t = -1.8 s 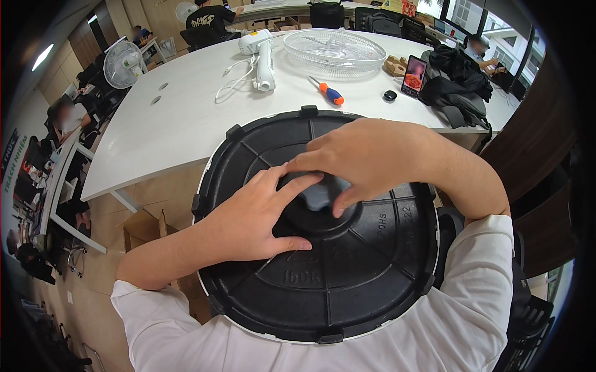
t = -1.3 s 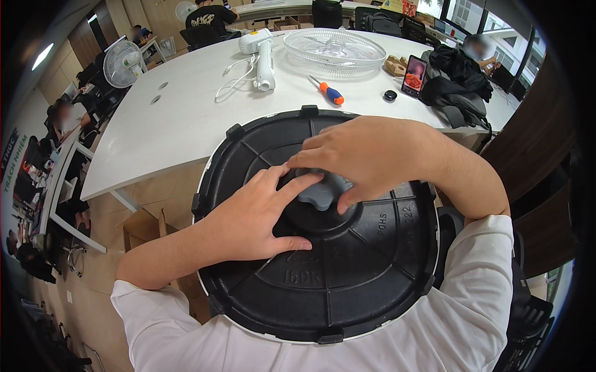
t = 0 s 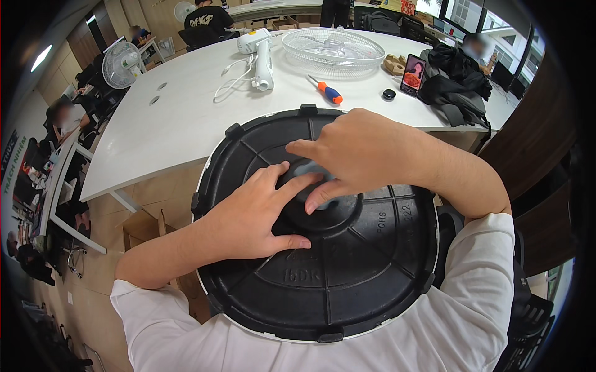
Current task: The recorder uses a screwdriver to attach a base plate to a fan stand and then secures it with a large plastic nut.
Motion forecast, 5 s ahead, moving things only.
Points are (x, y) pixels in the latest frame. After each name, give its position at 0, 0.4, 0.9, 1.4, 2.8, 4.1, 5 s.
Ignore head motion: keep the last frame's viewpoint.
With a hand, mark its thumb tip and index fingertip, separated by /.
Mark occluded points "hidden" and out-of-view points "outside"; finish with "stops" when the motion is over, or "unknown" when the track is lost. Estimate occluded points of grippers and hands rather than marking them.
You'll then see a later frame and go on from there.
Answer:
left hand: (306, 245)/(316, 174) (307, 247)/(316, 176) (307, 248)/(317, 179) (308, 249)/(319, 180) (307, 248)/(317, 178) (307, 249)/(317, 181) (179, 173)/(176, 152)
right hand: (326, 211)/(300, 152) (330, 206)/(299, 152) (337, 211)/(300, 166) (339, 209)/(301, 164) (329, 210)/(326, 164) (337, 207)/(313, 170) (336, 206)/(318, 173)

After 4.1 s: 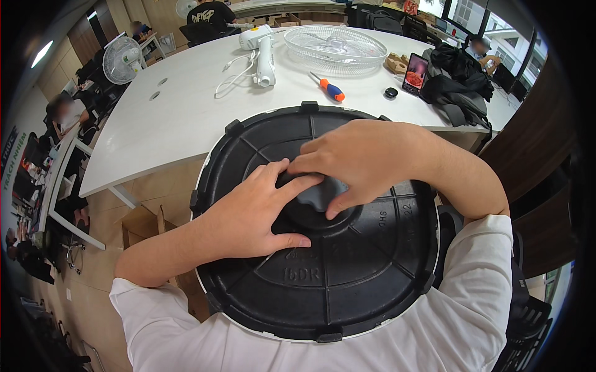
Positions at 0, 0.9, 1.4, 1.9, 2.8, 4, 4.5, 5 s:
white fan stand with black base plate: (316, 223) (321, 224) (312, 219) (305, 221) (305, 219) (296, 224) stops
large gray plastic nut: (319, 191) (321, 187) (310, 188) (297, 188) (301, 182) (294, 192) (279, 185) (286, 191)
left hand: (306, 246)/(317, 178) (177, 169)/(174, 148) (190, 167)/(194, 151) (187, 163)/(191, 148) (289, 240)/(280, 157) (283, 247)/(260, 150) (278, 243)/(257, 148) unknown
right hand: (336, 204)/(312, 167) (336, 202)/(317, 169) (323, 203)/(306, 169) (305, 203)/(296, 167) (318, 198)/(289, 162) (313, 202)/(280, 175) (293, 208)/(282, 176) (306, 205)/(271, 186)

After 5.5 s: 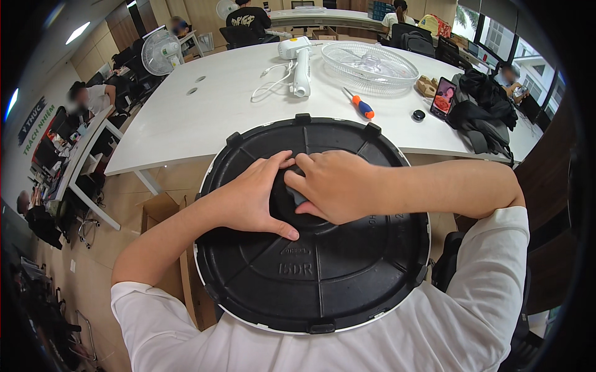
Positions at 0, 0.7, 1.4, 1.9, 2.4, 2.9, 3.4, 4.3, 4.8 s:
white fan stand with black base plate: (312, 224) (310, 224) (308, 228) (289, 230) (276, 228) (261, 232) (234, 249) (228, 263) (232, 256)
large gray plastic nut: (300, 192) (308, 197) (300, 197) (271, 205) (251, 210) (232, 219) (204, 244) (200, 267) (202, 258)
left hand: (292, 240)/(285, 151) (292, 241)/(288, 154) (288, 245)/(287, 155) (275, 249)/(258, 163) (266, 251)/(232, 176) (252, 256)/(210, 191) (232, 274)/(178, 223) (237, 286)/(170, 258) (240, 277)/(174, 247)
right hand: (304, 216)/(300, 186) (321, 213)/(296, 191) (301, 218)/(298, 187) (271, 220)/(269, 183) (254, 225)/(245, 189) (234, 234)/(220, 200) (211, 257)/(188, 230) (211, 277)/(184, 258) (215, 268)/(188, 249)

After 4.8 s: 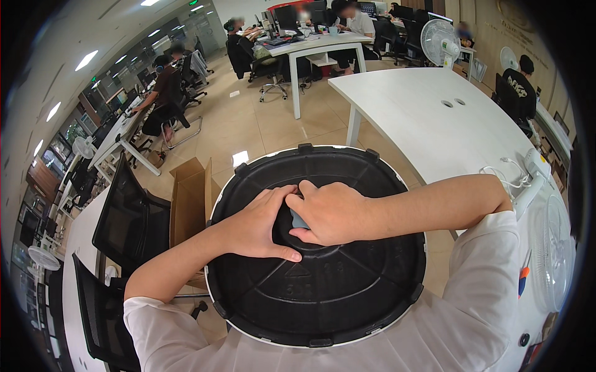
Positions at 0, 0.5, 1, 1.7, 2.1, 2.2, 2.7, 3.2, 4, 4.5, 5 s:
white fan stand with black base plate: (316, 246) (332, 249) (365, 262) (365, 264) (354, 259) (351, 256) (337, 243) (319, 187) (315, 138) (234, 125) (256, 147)
large gray plastic nut: (300, 219) (318, 218) (366, 227) (382, 231) (366, 228) (364, 226) (343, 197) (319, 165) hidden hidden hidden
left hand: (297, 261)/(296, 187) (307, 259)/(323, 183) (338, 264)/(378, 192) (342, 262)/(395, 212) (358, 242)/(376, 214) (353, 238)/(374, 212) (343, 251)/(376, 214) (315, 225)/(316, 204) (272, 158)/(270, 138) (179, 132)/(181, 119) (214, 162)/(216, 158)
right hand: (296, 234)/(302, 201) (310, 231)/(322, 199) (351, 235)/(376, 206) (474, 280)/(459, 257) (465, 305)/(456, 256) (466, 277)/(458, 233) (391, 291)/(416, 255) (331, 230)/(364, 181) (328, 230)/(336, 216) (397, 184)/(432, 155) (370, 76)/(354, 82)

